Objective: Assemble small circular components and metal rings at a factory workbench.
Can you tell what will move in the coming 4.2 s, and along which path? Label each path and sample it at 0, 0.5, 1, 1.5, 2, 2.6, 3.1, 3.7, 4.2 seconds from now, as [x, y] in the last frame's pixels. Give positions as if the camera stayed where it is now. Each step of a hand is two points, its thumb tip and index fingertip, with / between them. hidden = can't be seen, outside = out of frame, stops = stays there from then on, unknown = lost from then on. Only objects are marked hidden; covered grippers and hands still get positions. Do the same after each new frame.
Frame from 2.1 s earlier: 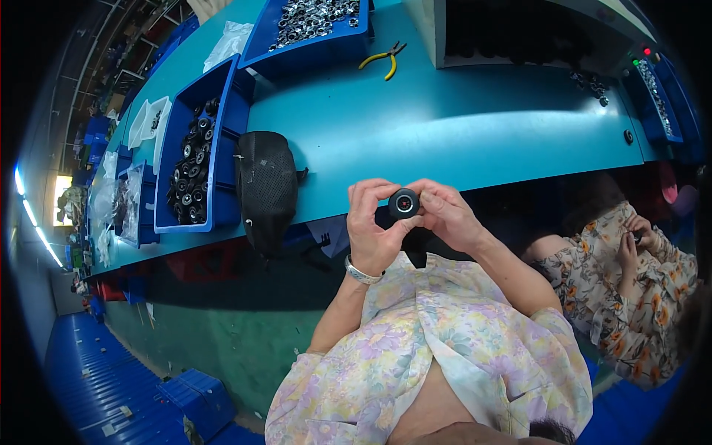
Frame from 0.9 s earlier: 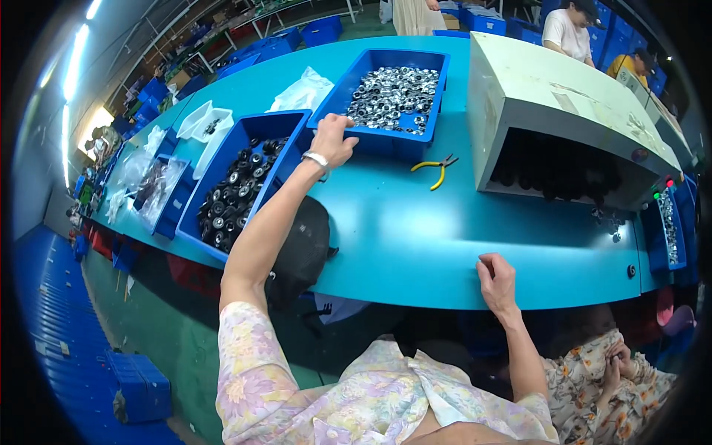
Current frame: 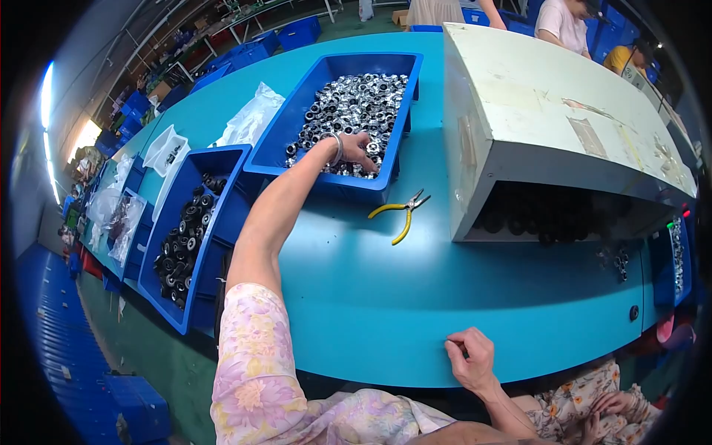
handful of chrome wheel hubs: [370, 149] [344, 141] [384, 169] [438, 286] [426, 289] [418, 292] stops
handful of chrome wheel hubs: hidden hidden hidden hidden hidden hidden [369, 156] [349, 154] [345, 157]
left hand: [374, 175]/[366, 149] [354, 145]/[350, 135] [386, 181]/[389, 160] [433, 289]/[445, 277] [428, 310]/[424, 251] [407, 265]/[395, 223] [374, 175]/[381, 148] [356, 163]/[354, 155] [360, 167]/[359, 157]
right hand: [449, 344]/[453, 342] [450, 343]/[453, 342] [454, 336]/[455, 337] [452, 273]/[450, 255] [442, 265]/[443, 249] [442, 259]/[442, 247] [436, 264]/[435, 261] [437, 264]/[434, 265] [441, 256]/[438, 257]

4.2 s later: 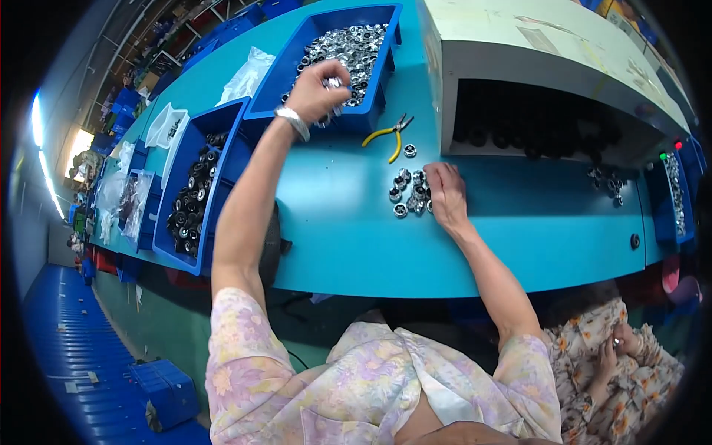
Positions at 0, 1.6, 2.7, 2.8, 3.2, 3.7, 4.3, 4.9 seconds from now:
handful of chrome wheel hubs: [332, 91] [414, 194] hidden hidden hidden hidden hidden hidden
black rubber tire: hidden hidden hidden hidden [506, 138] [445, 255] [420, 289] [382, 275]
left hand: [346, 98]/[344, 90] [399, 179]/[393, 164] [368, 166]/[372, 157] [363, 171]/[366, 164] [364, 203]/[367, 190] [439, 268]/[440, 257] [422, 305]/[411, 300] [382, 282]/[381, 280]
right hand: [430, 172]/[428, 175] [514, 114]/[511, 105] [511, 75]/[511, 65] [514, 76]/[516, 66] [511, 142]/[511, 128] [449, 255]/[447, 242] [427, 284]/[422, 283] [438, 225]/[442, 212]

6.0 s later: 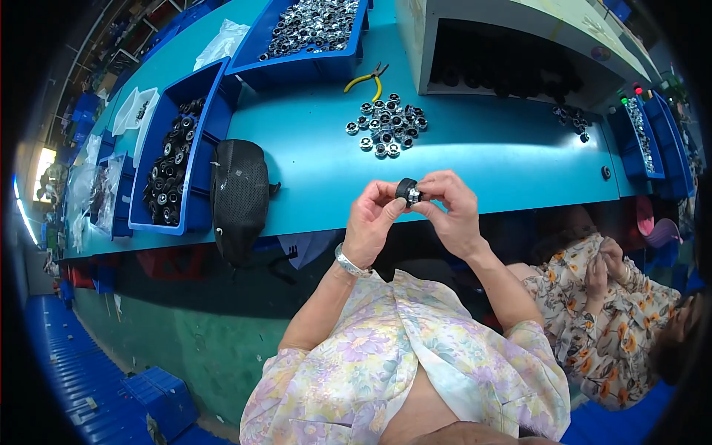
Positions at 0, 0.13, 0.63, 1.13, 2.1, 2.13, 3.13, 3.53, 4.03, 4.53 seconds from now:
black rubber tire: [406, 191] [408, 192] [398, 195] [409, 207] [403, 201] [403, 201] [411, 205] [411, 208] [414, 216] [415, 215]
chrome wheel hub: [414, 196] [415, 196] [409, 198] [421, 213] [413, 205] [413, 206] [416, 210] [416, 210] [419, 216] [422, 214]
left hand: [405, 201]/[403, 194] [405, 201]/[404, 195] [403, 203]/[396, 196] [409, 218]/[407, 201] [401, 206]/[400, 195] [402, 207]/[401, 196] [410, 209]/[408, 201] [407, 209]/[406, 205] [400, 207]/[407, 213] [402, 205]/[404, 213]
right hand: [416, 206]/[422, 190] [413, 208]/[421, 193] [409, 214]/[416, 199] [415, 215]/[413, 198] [408, 209]/[409, 197] [408, 209]/[410, 198] [417, 214]/[416, 199] [416, 216]/[411, 197] [407, 232]/[415, 201] [408, 230]/[417, 202]

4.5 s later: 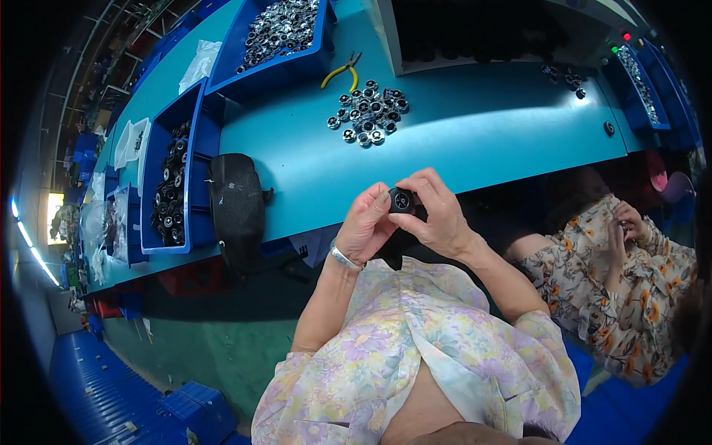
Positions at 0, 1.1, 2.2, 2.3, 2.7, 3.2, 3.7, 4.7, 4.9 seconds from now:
left hand: [385, 194]/[391, 201] [420, 219]/[407, 188] [381, 203]/[413, 201] [382, 204]/[414, 204] [388, 192]/[415, 194] [231, 168]/[229, 154] [193, 142]/[178, 130] [423, 173]/[425, 163] [417, 175]/[418, 167]
right hand: [397, 218]/[400, 188] [433, 198]/[399, 191] [393, 234]/[403, 195] [394, 236]/[403, 198] [401, 220]/[406, 187] [442, 191]/[443, 165] [441, 181]/[439, 165] outside outside

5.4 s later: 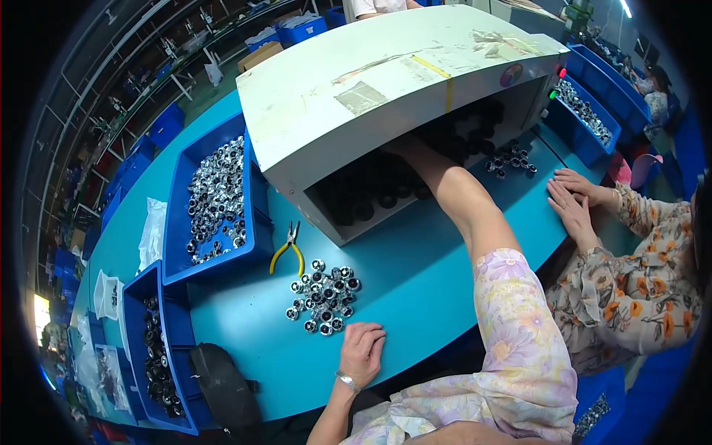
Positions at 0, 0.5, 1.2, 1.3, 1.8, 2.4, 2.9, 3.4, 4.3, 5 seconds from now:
black rubber tire: hidden [418, 224] [401, 371] [396, 377] [380, 388] [352, 382] [337, 371] [350, 361] [380, 379] [378, 371]
chrome wheel hub: hidden hidden hidden hidden hidden hidden hidden [374, 312] [388, 376] [385, 373]
left hand: [383, 340]/[384, 335] [383, 333]/[382, 326] [407, 378]/[397, 376] [406, 384]/[394, 381] [369, 393]/[380, 385] [351, 386]/[354, 384] [332, 375]/[335, 374] [343, 366]/[349, 364] [369, 384]/[376, 374] [387, 377]/[382, 356]
right hand: [411, 100]/[400, 101] [434, 213]/[417, 218] [414, 383]/[414, 377] [408, 389]/[410, 383] [392, 384]/[389, 374] [373, 358]/[365, 352] [347, 307]/[347, 300] [378, 322]/[377, 309] [394, 386]/[396, 377] [394, 386]/[396, 382]

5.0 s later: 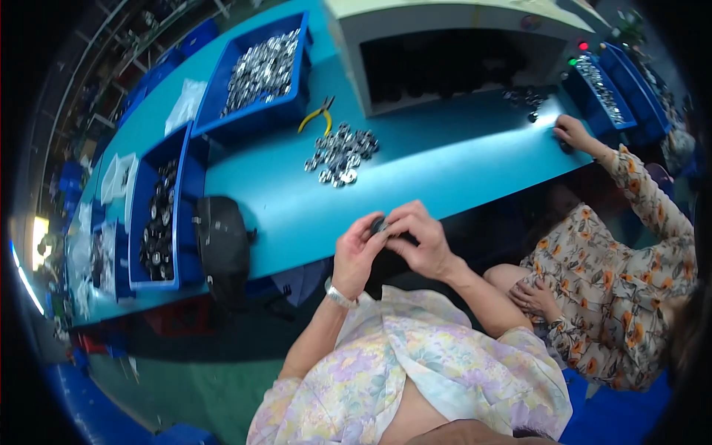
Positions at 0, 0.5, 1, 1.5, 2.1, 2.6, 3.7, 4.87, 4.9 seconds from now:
black rubber tire: [378, 225] [376, 239] [369, 241] [365, 247] [370, 233] [378, 233] [376, 249] [369, 258] [370, 256]
chrome wheel hub: [384, 228] [378, 244] [371, 246] [366, 251] [371, 236] [379, 237] [376, 249] [369, 259] [370, 257]
left hand: [385, 234]/[383, 216] [376, 250]/[376, 227] [366, 252]/[368, 233] [364, 251]/[363, 236] [364, 237]/[362, 223] [374, 237]/[373, 227] [368, 251]/[371, 240] [361, 255]/[366, 247] [363, 255]/[366, 246]
right hand: [390, 243]/[394, 234] [383, 247]/[383, 234] [380, 246]/[377, 237] [375, 247]/[371, 241] [378, 237]/[375, 224] [391, 236]/[386, 225] [372, 269]/[372, 240] [375, 254]/[371, 249] [375, 253]/[370, 248]

